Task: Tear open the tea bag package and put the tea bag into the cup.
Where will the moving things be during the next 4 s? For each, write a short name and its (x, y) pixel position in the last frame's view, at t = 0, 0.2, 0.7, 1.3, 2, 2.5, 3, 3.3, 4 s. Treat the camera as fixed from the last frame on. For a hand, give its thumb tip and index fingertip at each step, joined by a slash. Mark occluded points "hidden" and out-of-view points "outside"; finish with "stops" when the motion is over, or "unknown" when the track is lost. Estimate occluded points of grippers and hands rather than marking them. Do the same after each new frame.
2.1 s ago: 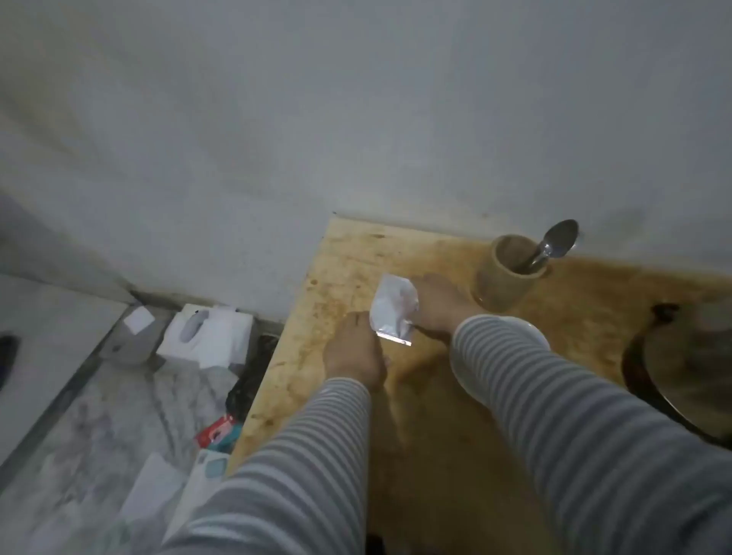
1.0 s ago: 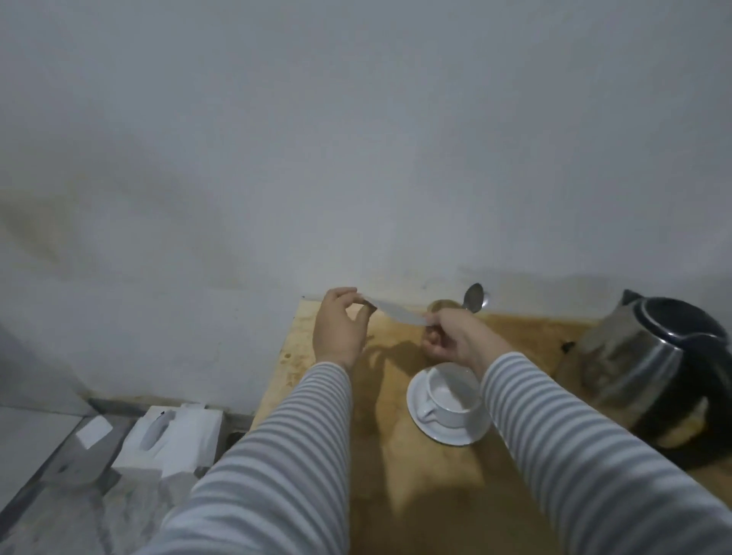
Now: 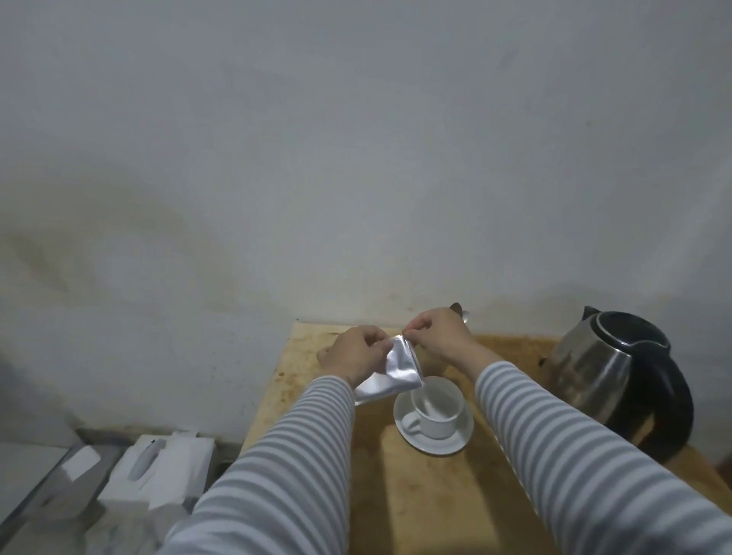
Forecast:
silver foil tea packet: (391, 370) (386, 369) (388, 369) (402, 349) (409, 333) (434, 356) (464, 361) (471, 381) (449, 377)
thin foil strip: hidden hidden hidden (418, 339) (484, 367) (475, 409) (479, 411) (481, 412) (486, 416)
left hand: (390, 336)/(392, 351) (382, 329)/(386, 345) (378, 330)/(385, 349) (384, 316)/(400, 331) (391, 303)/(403, 312) (415, 326)/(420, 327) (433, 349)/(439, 348) (434, 375)/(436, 366) (424, 379)/(431, 383)
right hand: (407, 331)/(404, 336) (401, 335)/(398, 339) (396, 332)/(391, 340) (423, 346)/(422, 357) (487, 388)/(483, 393) (486, 406)/(477, 400) (474, 393)/(468, 390) (491, 405)/(490, 401) (469, 349)/(458, 352)

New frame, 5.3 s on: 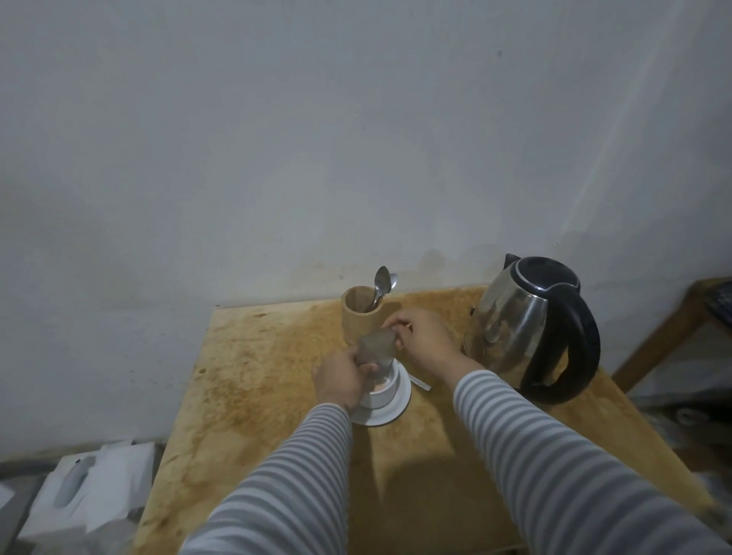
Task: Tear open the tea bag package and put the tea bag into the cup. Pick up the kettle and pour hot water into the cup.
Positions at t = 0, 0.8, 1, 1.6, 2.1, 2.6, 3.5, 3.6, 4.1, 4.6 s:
silver foil tea packet: (376, 351) (373, 354) (373, 354) (398, 356) (432, 364) (433, 370) (442, 403) stops
steel kettle with black handle: (530, 326) (530, 326) (530, 326) (530, 326) (530, 326) (530, 326) (529, 329) (528, 326) (489, 345) (479, 370)
left hand: (375, 361)/(377, 359) (374, 356)/(365, 362) (376, 357)/(367, 359) (386, 380)/(344, 344) (354, 392)/(353, 391) (350, 389)/(350, 397) (348, 387)/(350, 396) (348, 386)/(350, 395) (351, 388)/(350, 388) (338, 401)/(346, 386)
right hand: (401, 325)/(382, 332) (394, 326)/(382, 332) (392, 326)/(382, 332) (433, 347)/(425, 350) (431, 389)/(434, 386) (447, 396)/(444, 398) (566, 340)/(568, 330) (567, 332)/(569, 323) (531, 298)/(535, 304) (490, 306)/(485, 306)

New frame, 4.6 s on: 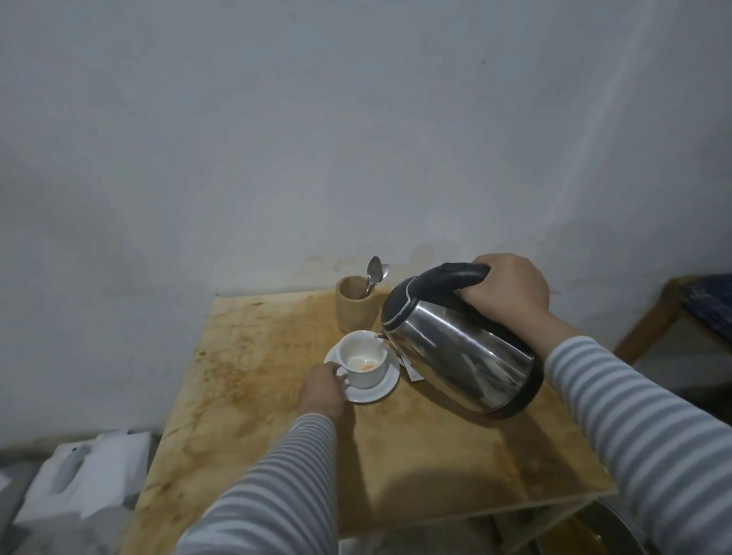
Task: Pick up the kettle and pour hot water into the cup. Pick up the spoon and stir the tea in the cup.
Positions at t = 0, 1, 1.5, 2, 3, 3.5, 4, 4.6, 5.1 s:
steel kettle with black handle: (457, 343) (465, 348) (463, 342) (459, 342) (458, 316) (511, 302) (510, 304) (509, 313) (510, 312)
left hand: (331, 379)/(339, 366) (322, 366)/(334, 358) (323, 364)/(335, 358) (323, 365)/(337, 359) (324, 364)/(335, 358) (324, 366)/(337, 362) (324, 369)/(335, 358) (323, 366)/(335, 356) (330, 366)/(334, 356)
right hand: (469, 288)/(465, 288) (474, 291)/(467, 288) (470, 286)/(463, 284) (464, 286)/(457, 284) (503, 279)/(506, 273) (548, 297)/(560, 291) (541, 305)/(553, 298) (541, 331)/(545, 326) (429, 358)/(427, 360)

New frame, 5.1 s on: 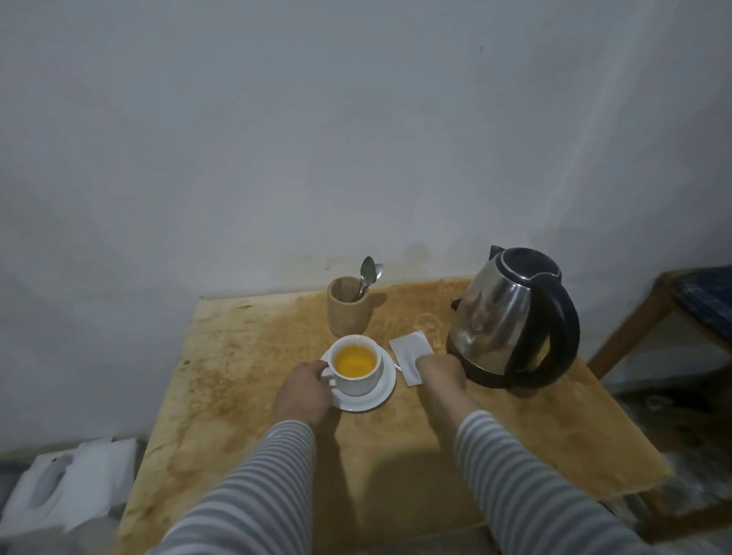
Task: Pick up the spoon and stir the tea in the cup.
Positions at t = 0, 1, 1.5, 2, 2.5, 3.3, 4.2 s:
metal spoon: (365, 280) (374, 282) (353, 289) (361, 335) (372, 348) (366, 344) (378, 353)
right hand: (426, 363)/(424, 365) (355, 299)/(355, 299) (353, 293)/(348, 284) (360, 323)/(358, 313) (380, 333)/(376, 331) (367, 335)/(364, 333) (389, 340)/(388, 336)

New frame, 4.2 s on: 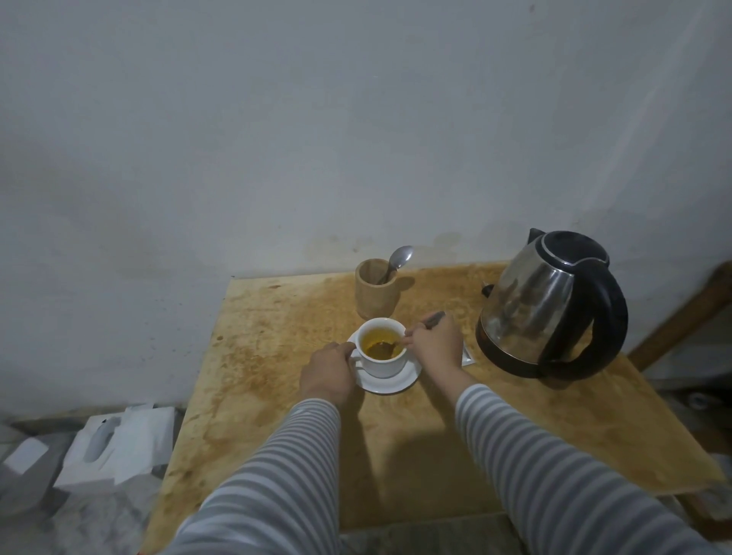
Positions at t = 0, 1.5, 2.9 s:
metal spoon: (407, 336) (394, 328) (463, 347)
right hand: (419, 325)/(418, 320) (397, 318)/(395, 316) (461, 347)/(450, 338)

